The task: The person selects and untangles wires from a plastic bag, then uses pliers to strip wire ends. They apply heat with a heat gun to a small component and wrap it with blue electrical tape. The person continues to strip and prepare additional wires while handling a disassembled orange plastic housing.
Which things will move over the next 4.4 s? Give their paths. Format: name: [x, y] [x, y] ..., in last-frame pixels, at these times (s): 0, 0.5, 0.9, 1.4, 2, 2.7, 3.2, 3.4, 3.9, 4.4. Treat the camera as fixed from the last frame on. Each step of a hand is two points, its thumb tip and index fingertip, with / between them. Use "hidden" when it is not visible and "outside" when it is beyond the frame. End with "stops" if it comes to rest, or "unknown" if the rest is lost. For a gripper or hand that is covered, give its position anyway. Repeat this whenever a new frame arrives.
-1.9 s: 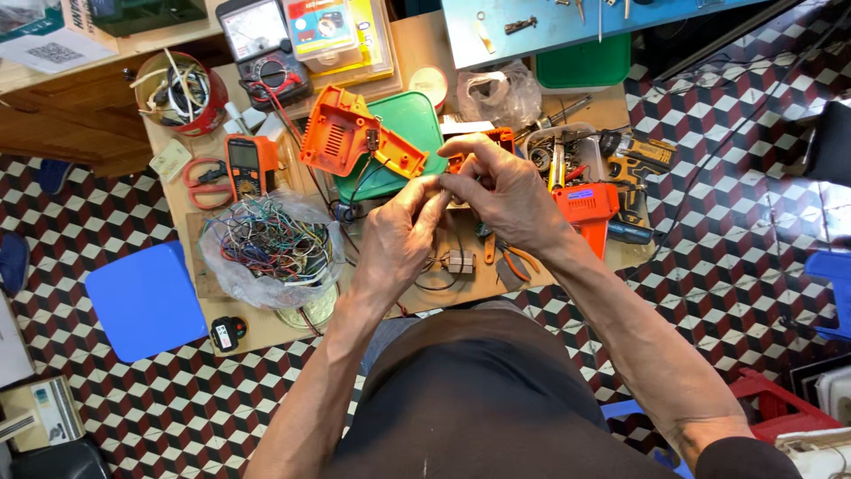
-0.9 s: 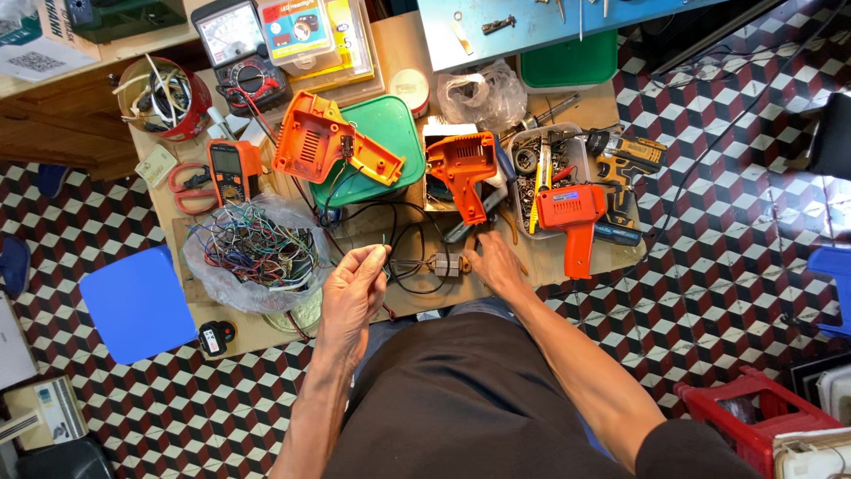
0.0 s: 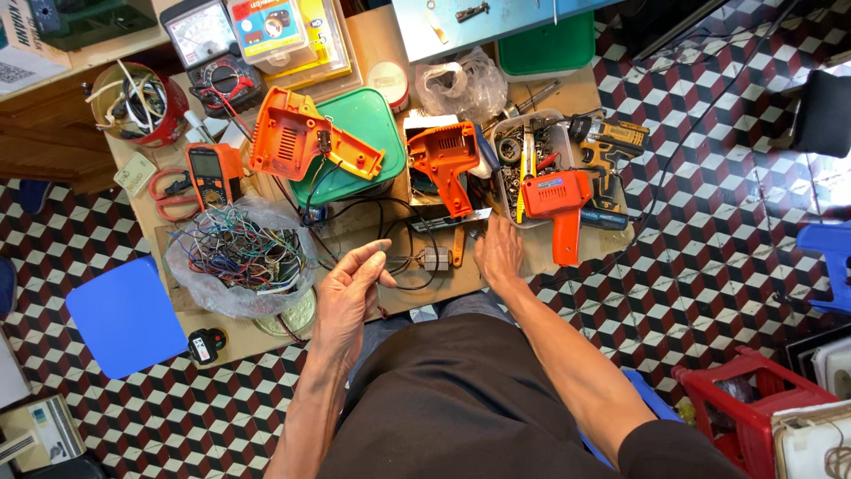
thin green wire: [386, 245] [362, 246] [360, 246] [359, 256] [357, 257] [412, 225] [417, 233] [420, 234] [417, 247] [402, 253]
orange housing half, empty shell: [443, 158] [443, 158] [443, 158] [448, 163] [469, 11] outside outside stops
orange housing half with blue label: [558, 201] [558, 201] [558, 201] [558, 201] [558, 201] [558, 201] [558, 201] [552, 203] [574, 219] [579, 263]
left hand: [378, 257]/[386, 242] [356, 251]/[365, 244] [353, 255]/[363, 248] [350, 262]/[360, 258] [348, 265]/[361, 259] [405, 229]/[412, 229] [408, 235]/[419, 236] [411, 237]/[422, 238] [412, 251]/[420, 248] [396, 255]/[404, 256]
right hand: [480, 242]/[489, 224] [497, 206]/[498, 205] [470, 180]/[476, 178] [468, 194]/[473, 190] [482, 70]/[481, 80] outside [718, 102]/[686, 127] [546, 228]/[586, 218] [573, 246]/[599, 234] [569, 285]/[591, 279]

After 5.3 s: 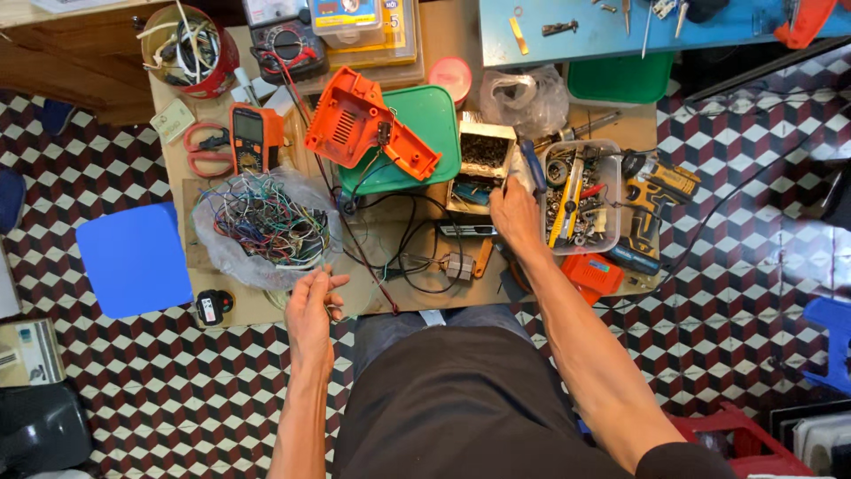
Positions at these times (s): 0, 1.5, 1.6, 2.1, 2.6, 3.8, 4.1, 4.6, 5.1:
thin green wire: [327, 270] [446, 237] [447, 239] [459, 235] [446, 241] [418, 258] [416, 254] [405, 246] [409, 254]
small cardboard box of screws: [481, 166] outside outside outside outside stops
left hand: [318, 276]/[328, 269] [440, 238]/[443, 238] [441, 238]/[444, 237] [454, 238]/[461, 236] [441, 244]/[449, 243] [413, 262]/[423, 262] [407, 258]/[418, 257] [398, 253]/[409, 253] [404, 259]/[413, 258]
right hand: [496, 186]/[505, 190] outside outside outside [508, 195]/[519, 189] [503, 148]/[512, 148] [523, 128]/[528, 129] [528, 133]/[536, 127] [528, 128]/[531, 112]

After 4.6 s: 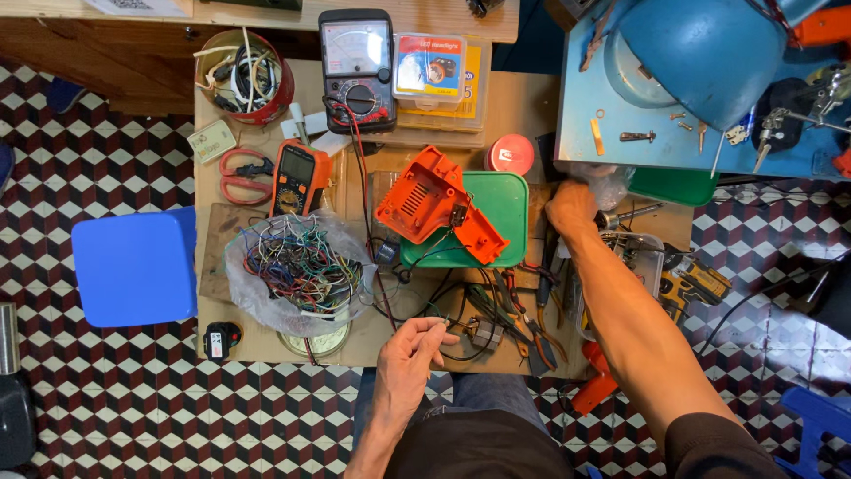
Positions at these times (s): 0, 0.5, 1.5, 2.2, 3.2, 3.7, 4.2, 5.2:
thin green wire: [444, 322] [447, 332] [453, 340] [466, 321] [575, 217] [580, 202] stops
yellow-handled cutting pliers: hidden hidden hidden [579, 227] [587, 261] [601, 247] [608, 245] [613, 251]
left hand: [438, 332]/[445, 328] [443, 339]/[449, 334] [450, 345]/[455, 342] [463, 332]/[467, 324] [572, 223]/[568, 224] [579, 208]/[575, 213] [577, 210]/[574, 209] [579, 215]/[578, 212]
right hand: [555, 202]/[562, 197] [556, 199]/[561, 183] [557, 184]/[575, 178] [598, 222]/[603, 215] [580, 278]/[556, 267] [591, 262]/[597, 227] [597, 270]/[626, 221] [595, 266]/[623, 235]

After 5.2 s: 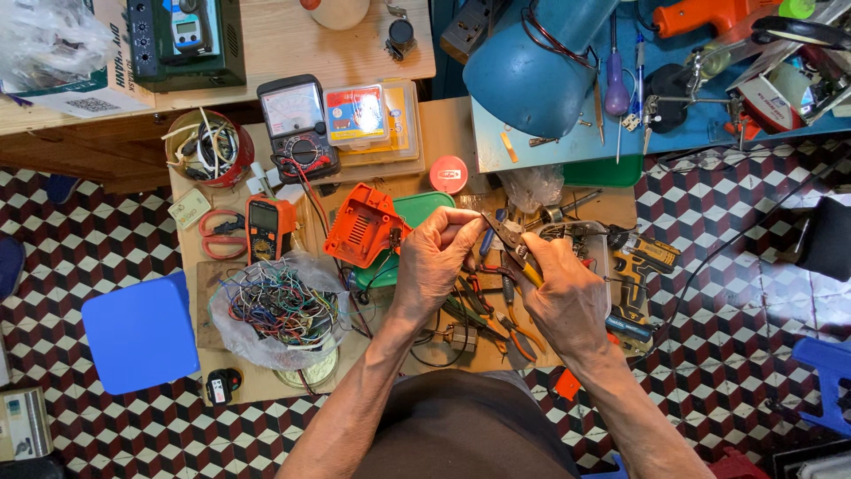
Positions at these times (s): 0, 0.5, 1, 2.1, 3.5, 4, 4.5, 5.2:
thin green wire: [479, 216] [484, 222] [486, 233] [473, 249] [403, 320] [367, 328] [351, 318] [329, 277]
yellow-handled cutting pliers: [519, 251] [522, 256] [524, 262] [484, 286] hidden hidden [457, 292] [457, 292]
left hand: [479, 226]/[482, 223] [484, 231]/[483, 226] [483, 241]/[485, 242] [459, 262]/[471, 244] [407, 334]/[421, 327] [368, 345]/[382, 337] [333, 323]/[336, 303] [321, 287]/[335, 276]
right hand: [506, 267]/[525, 236] [518, 272]/[534, 244] [537, 286]/[531, 257] [487, 264]/[490, 269] [402, 327]/[407, 314] [378, 324]/[373, 323] [348, 328]/[349, 328] [393, 240]/[407, 241]

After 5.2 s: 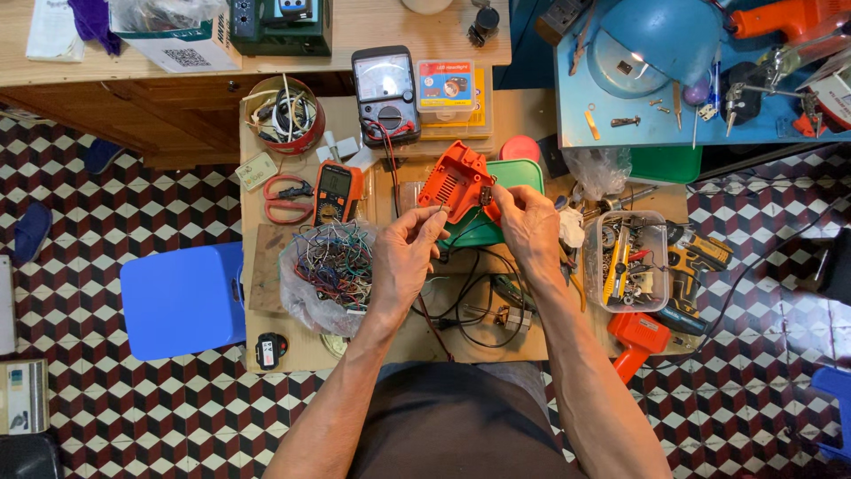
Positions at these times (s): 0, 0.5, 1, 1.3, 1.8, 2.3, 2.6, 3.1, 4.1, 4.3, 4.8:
thin green wire: [445, 210] [462, 211] [558, 216] [600, 194] [605, 152] [611, 146] [610, 143] [591, 134] [573, 153] [573, 153] [591, 160]
small black switch with wires: [487, 196] [508, 200] [574, 212] [584, 191] [580, 162] [590, 156] [589, 156] [587, 164] [579, 179] stops
left hand: [442, 217]/[447, 212] [458, 216]/[462, 211] [546, 224]/[549, 214] [593, 200]/[595, 190] [601, 162]/[603, 151] [605, 155]/[606, 144] [606, 152]/[605, 143] [588, 147]/[582, 141] [583, 153]/[579, 157] [584, 150]/[580, 156] [587, 158]/[579, 163]
right hand: [496, 188]/[502, 196] [509, 194]/[509, 197] [595, 210]/[579, 203] [606, 191]/[587, 180] [606, 155]/[590, 151] [614, 147]/[597, 139] [612, 146]/[594, 135] [608, 160]/[594, 154] [601, 170]/[595, 171] stops

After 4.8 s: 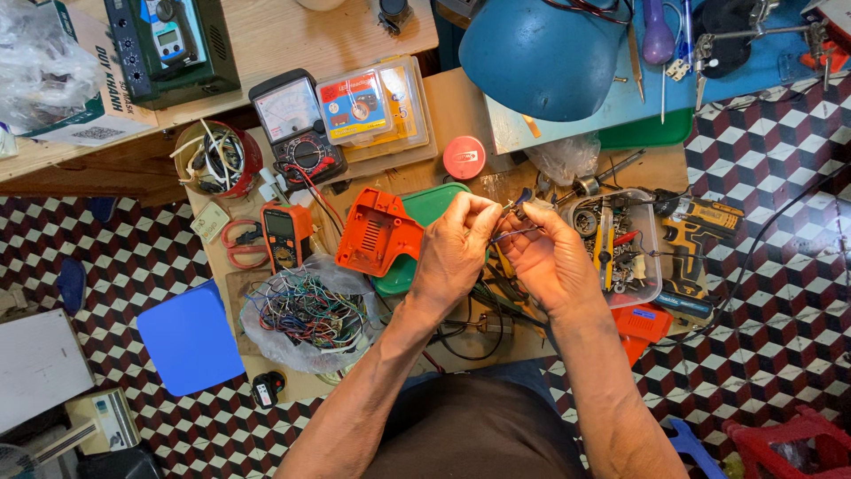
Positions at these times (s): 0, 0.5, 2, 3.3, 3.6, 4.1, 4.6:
thin green wire: [503, 209] [502, 211] [492, 212] [471, 208] [479, 208] [478, 216] [467, 225]
small black switch with wires: [517, 209] [516, 209] [511, 216] [514, 224] [514, 225] [513, 233] [512, 242]
left hand: [495, 211]/[492, 211] [497, 212]/[491, 213] [492, 212]/[479, 207] [491, 217]/[502, 219] [489, 219]/[498, 214] [488, 227]/[495, 223] [486, 233]/[496, 235]
right hand: [534, 205]/[530, 202] [533, 206]/[531, 204] [529, 215]/[521, 204] [530, 225]/[520, 213] [529, 227]/[521, 216] [530, 232]/[518, 224] [528, 239]/[513, 226]

